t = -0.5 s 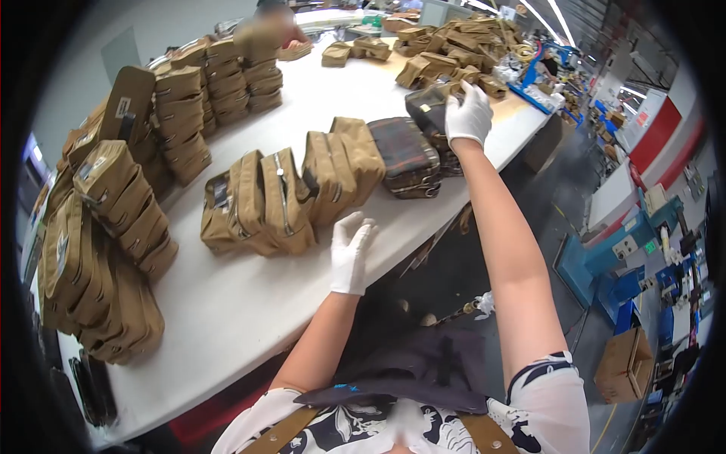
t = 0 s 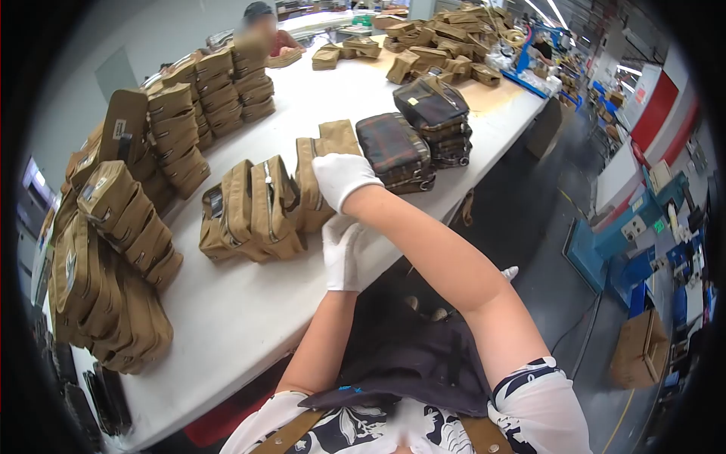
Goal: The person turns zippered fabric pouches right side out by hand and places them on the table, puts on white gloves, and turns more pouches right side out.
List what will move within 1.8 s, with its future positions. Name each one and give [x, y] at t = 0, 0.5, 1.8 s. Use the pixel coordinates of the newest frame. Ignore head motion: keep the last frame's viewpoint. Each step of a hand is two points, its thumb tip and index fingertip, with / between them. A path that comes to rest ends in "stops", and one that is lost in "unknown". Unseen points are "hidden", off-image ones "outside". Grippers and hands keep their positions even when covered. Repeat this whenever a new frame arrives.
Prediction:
tan zippered fabric pouch: [341, 153] [347, 156] [433, 297]
left hand: [356, 226]/[344, 212] [346, 230]/[319, 213] [414, 287]/[402, 276]
right hand: [329, 175]/[326, 171] [336, 154]/[336, 153] [431, 316]/[425, 312]

